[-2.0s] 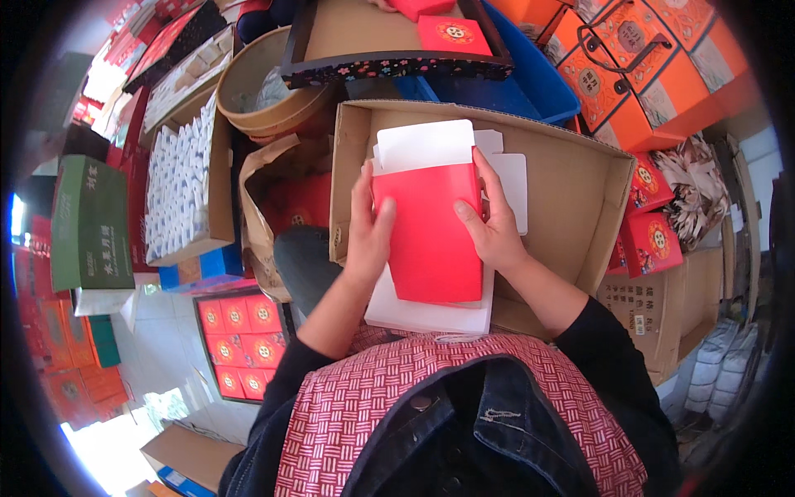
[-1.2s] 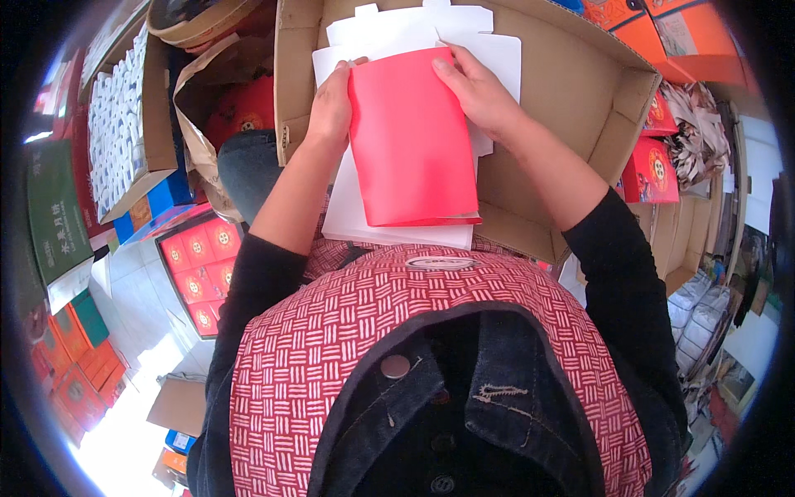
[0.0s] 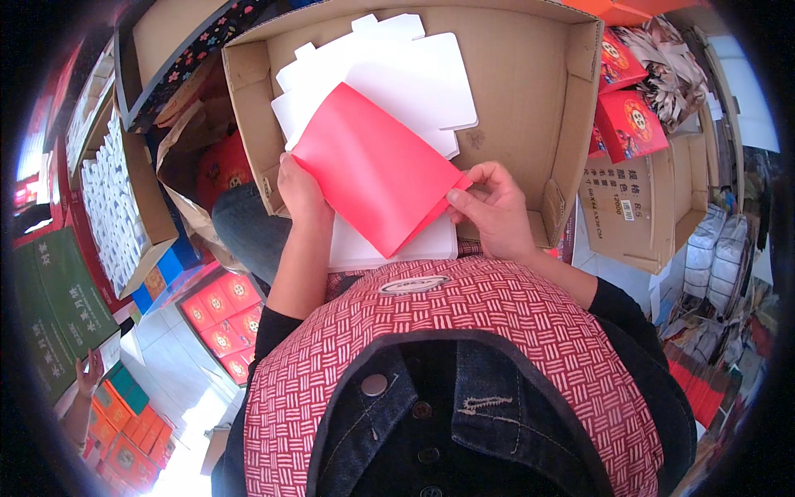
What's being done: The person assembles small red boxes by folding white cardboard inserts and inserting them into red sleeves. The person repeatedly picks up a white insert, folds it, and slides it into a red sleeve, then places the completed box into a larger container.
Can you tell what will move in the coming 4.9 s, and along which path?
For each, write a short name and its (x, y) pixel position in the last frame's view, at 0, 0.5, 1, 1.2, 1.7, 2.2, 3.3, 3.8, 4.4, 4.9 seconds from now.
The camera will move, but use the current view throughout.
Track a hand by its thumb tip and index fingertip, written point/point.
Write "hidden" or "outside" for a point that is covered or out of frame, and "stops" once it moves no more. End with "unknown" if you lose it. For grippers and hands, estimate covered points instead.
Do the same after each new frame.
red printed paper box: (375, 168) (375, 172) (374, 179) (372, 178) (368, 167) (327, 111) (379, 173) (381, 176) (377, 174) (389, 171)
white and blue packet: hidden hidden (318, 118) (322, 107) (329, 96) hidden hidden hidden hidden hidden
left hand: (288, 151)/(309, 142) (293, 159)/(313, 149) (305, 146)/(324, 142) (300, 141)/(313, 134) (305, 129)/(312, 118) (269, 114)/(245, 61) (319, 107)/(339, 95) (322, 113)/(321, 96) (293, 120)/(323, 87) (336, 119)/(334, 108)
right hand: (453, 189)/(461, 179) (462, 181)/(466, 171) (439, 212)/(443, 191) (448, 221)/(444, 197) (344, 112)/(361, 69) (370, 98)/outside (426, 60)/(424, 55) (386, 103)/(350, 91) (384, 88)/(346, 83) (414, 48)/(399, 47)

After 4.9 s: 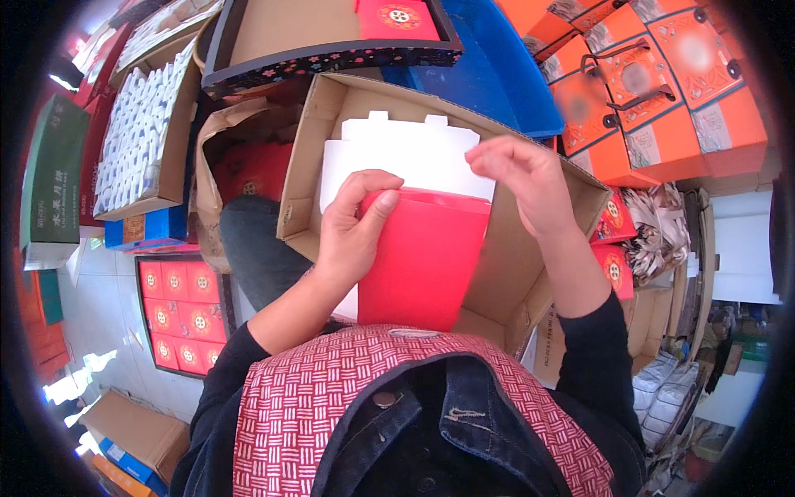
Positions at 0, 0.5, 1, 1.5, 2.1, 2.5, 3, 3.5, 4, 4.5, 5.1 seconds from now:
red printed paper box: (422, 258) (417, 262) (415, 264) (382, 108) (307, 5) (331, 18) (322, 38) hidden hidden hidden hidden
red paper box with white inside: (407, 159) (407, 159) (407, 159) (407, 159) (407, 159) (407, 159) (407, 159) (386, 229) (364, 244) stops
left hand: (393, 196)/(395, 186) (395, 207)/(396, 192) (382, 193)/(399, 203) (309, 104)/(356, 103) (272, 13)/(277, 30) (304, 19)/(286, 28) (333, 128)/(335, 110) (312, 303)/(320, 287) (314, 312)/(321, 292) (315, 304)/(320, 295) (313, 301)/(312, 297)
right hand: (477, 173)/(466, 166) (469, 221)/(467, 207) (480, 232)/(466, 192) (417, 158)/(410, 129) (444, 120)/(451, 102) (449, 147)/(451, 112) (441, 269)/(426, 240) (443, 288)/(425, 275) (424, 321)/(437, 305) (411, 330)/(420, 315) (413, 330)/(419, 323)

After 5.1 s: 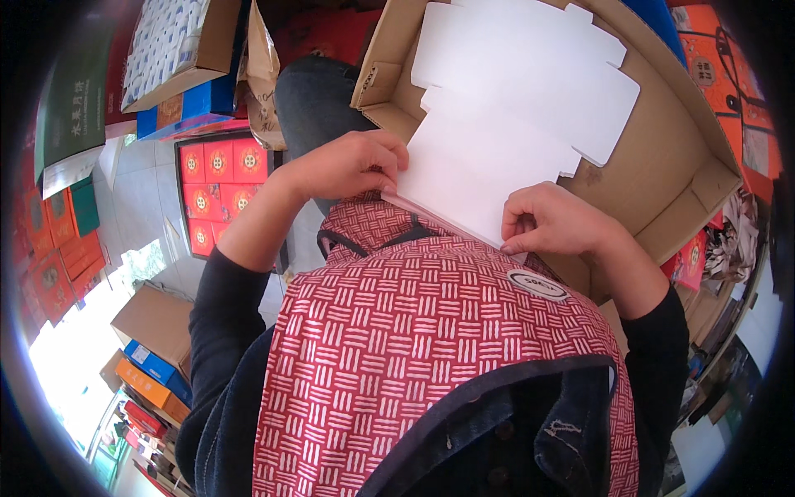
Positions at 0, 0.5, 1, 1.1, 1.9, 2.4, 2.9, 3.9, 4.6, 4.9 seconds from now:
red paper box with white inside: (507, 122) (508, 134) (517, 187) (516, 187) (536, 203) (547, 215) (553, 219) (545, 216) (540, 211) (536, 209)
left hand: (389, 190)/(389, 185) (417, 175)/(423, 96) (457, 226)/(466, 164) (465, 227)/(467, 160) (493, 196)/(480, 155) (500, 204)/(493, 159) (509, 226)/(502, 170) (491, 187)/(500, 171) (493, 175)/(496, 159) (488, 173)/(492, 160)
right hand: (508, 249)/(515, 241) (563, 197)/(559, 201) (543, 92)/(554, 83) (530, 112)/(542, 93) (526, 118)/(516, 126) (571, 194)/(523, 148) (550, 176)/(498, 121) (553, 174)/(522, 149) (523, 153)/(505, 131) (525, 157)/(500, 134)

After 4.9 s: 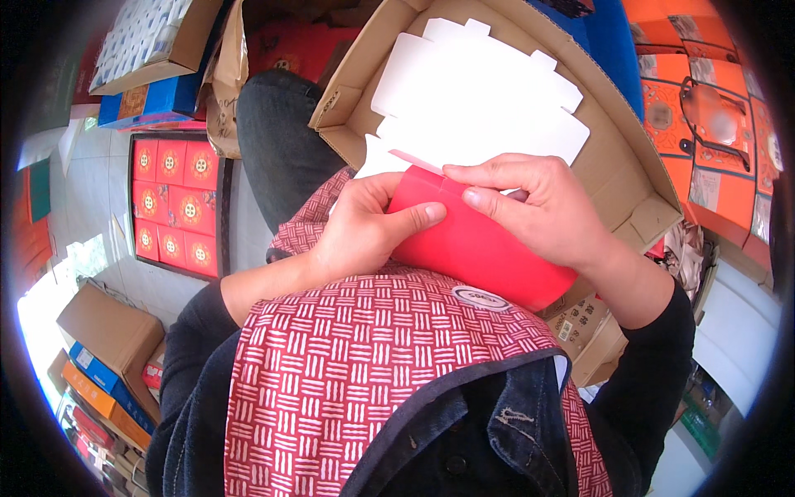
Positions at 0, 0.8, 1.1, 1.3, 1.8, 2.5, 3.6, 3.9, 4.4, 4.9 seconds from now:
red paper box with white inside: (478, 241) (457, 220) (444, 151) (435, 112) (348, 132) (334, 136) (335, 132) (421, 113) (450, 129) (451, 139)
left hand: (436, 207)/(440, 194) (416, 169)/(421, 164) (410, 61)/(398, 54) (428, 67)/(411, 28) (383, 179)/(389, 172) (375, 177)/(377, 154) (383, 179)/(382, 156) (402, 246)/(428, 225) (418, 109)/(381, 23) (412, 31)/(425, 17)
right hand: (473, 195)/(451, 172) (499, 235)/(469, 151) (539, 212)/(519, 144) (498, 181)/(494, 132) (403, 199)/(392, 153) (410, 147)/(389, 131) (391, 167)/(382, 127) (435, 142)/(439, 109) (523, 109)/(539, 63) (560, 77)/(516, 50)

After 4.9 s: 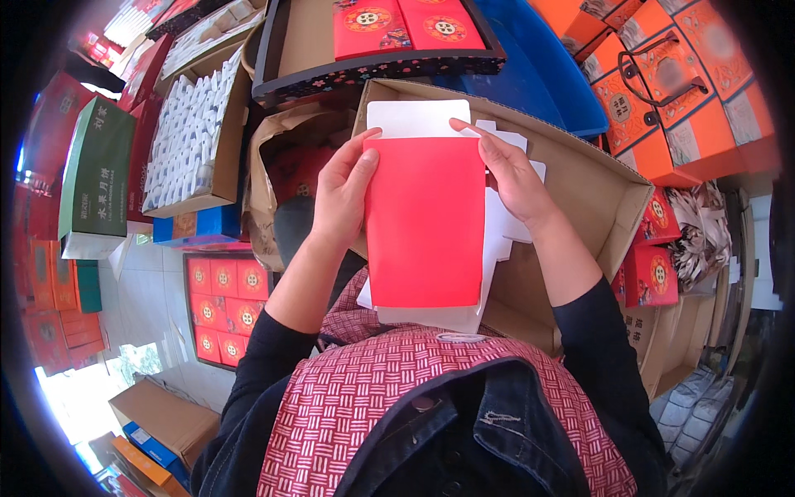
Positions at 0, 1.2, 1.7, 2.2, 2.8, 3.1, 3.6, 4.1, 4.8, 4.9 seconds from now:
red paper box with white inside: (425, 219) (440, 241) (437, 248) (432, 246) (436, 249) (437, 248) (439, 253) (445, 239) (442, 240) (438, 235)
left hand: (372, 151)/(380, 134) (405, 193)/(408, 163) (413, 212)/(393, 177) (415, 217)/(392, 163) (416, 216)/(403, 171) (420, 221)/(406, 171) (421, 213)/(414, 181) (400, 202)/(394, 188) (397, 191)/(393, 183) (390, 187)/(386, 181)
right hand: (482, 138)/(451, 131) (507, 143)/(507, 154) (460, 192)/(430, 171) (456, 182)/(429, 160) (457, 190)/(432, 177) (463, 184)/(437, 170) (452, 193)/(427, 180) (493, 178)/(481, 162) (472, 168)/(461, 158) (486, 167)/(471, 146)

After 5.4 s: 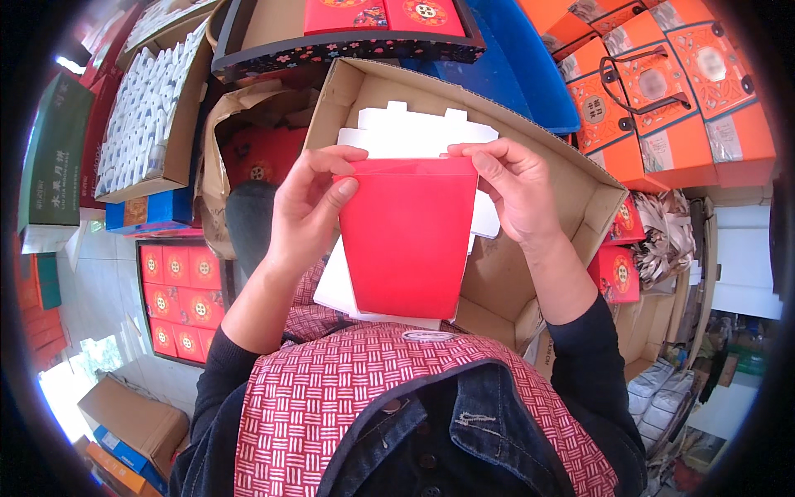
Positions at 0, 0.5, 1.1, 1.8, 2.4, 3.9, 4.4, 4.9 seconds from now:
red paper box with white inside: (406, 236) (399, 236) (370, 227) (185, 226) (210, 211) (258, 171) (289, 145) (414, 218)
stack of flat white box blanks: (410, 134) (410, 134) (410, 134) (403, 215) (438, 195) (478, 270) stops
white and blue packet: hidden hidden hidden hidden (404, 259) (459, 89) hidden hidden
left hand: (354, 181)/(351, 174) (364, 182)/(368, 167) (353, 172)/(337, 147) (186, 266)/(204, 249) (191, 259)/(213, 240) (196, 242)/(218, 217) (215, 225)/(240, 192) (358, 180)/(354, 134)
right hand: (478, 155)/(464, 152) (459, 182)/(452, 163) (410, 143)/(405, 131) (369, 144)/(365, 124) (391, 254)/(405, 251) (476, 67)/(483, 71) (389, 55)/outside (462, 183)/(491, 138)

